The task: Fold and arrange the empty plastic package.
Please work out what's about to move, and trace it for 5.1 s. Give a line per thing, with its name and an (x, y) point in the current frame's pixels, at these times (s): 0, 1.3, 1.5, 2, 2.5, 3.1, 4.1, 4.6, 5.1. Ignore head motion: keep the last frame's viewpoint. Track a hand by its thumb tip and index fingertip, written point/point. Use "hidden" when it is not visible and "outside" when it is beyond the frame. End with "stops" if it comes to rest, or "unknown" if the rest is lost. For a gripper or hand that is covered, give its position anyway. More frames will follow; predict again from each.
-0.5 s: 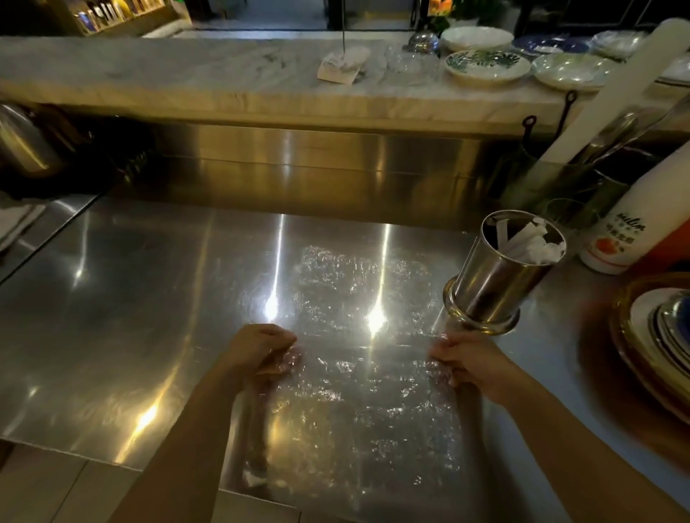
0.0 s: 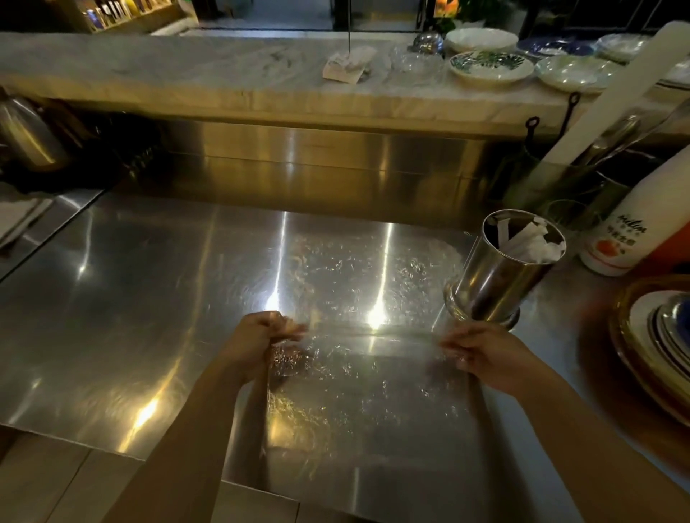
clear plastic bag: (372, 345) (362, 331) (369, 344) (382, 283) (379, 285) (389, 305) (393, 339) (377, 304) (386, 319)
left hand: (286, 336)/(289, 335) (301, 281)/(311, 283) (329, 278)/(335, 279) (302, 242)/(350, 275) (345, 283)/(345, 280) (331, 287)/(343, 280) (393, 318)/(401, 301) (363, 281)/(361, 270) (355, 310)/(354, 297)
right hand: (449, 343)/(445, 338) (407, 304)/(405, 266) (392, 311)/(386, 289) (426, 270)/(421, 265) (424, 277)/(421, 272) (439, 297)/(428, 293) (406, 285)/(388, 238) (412, 289)/(413, 272) (406, 306)/(411, 294)

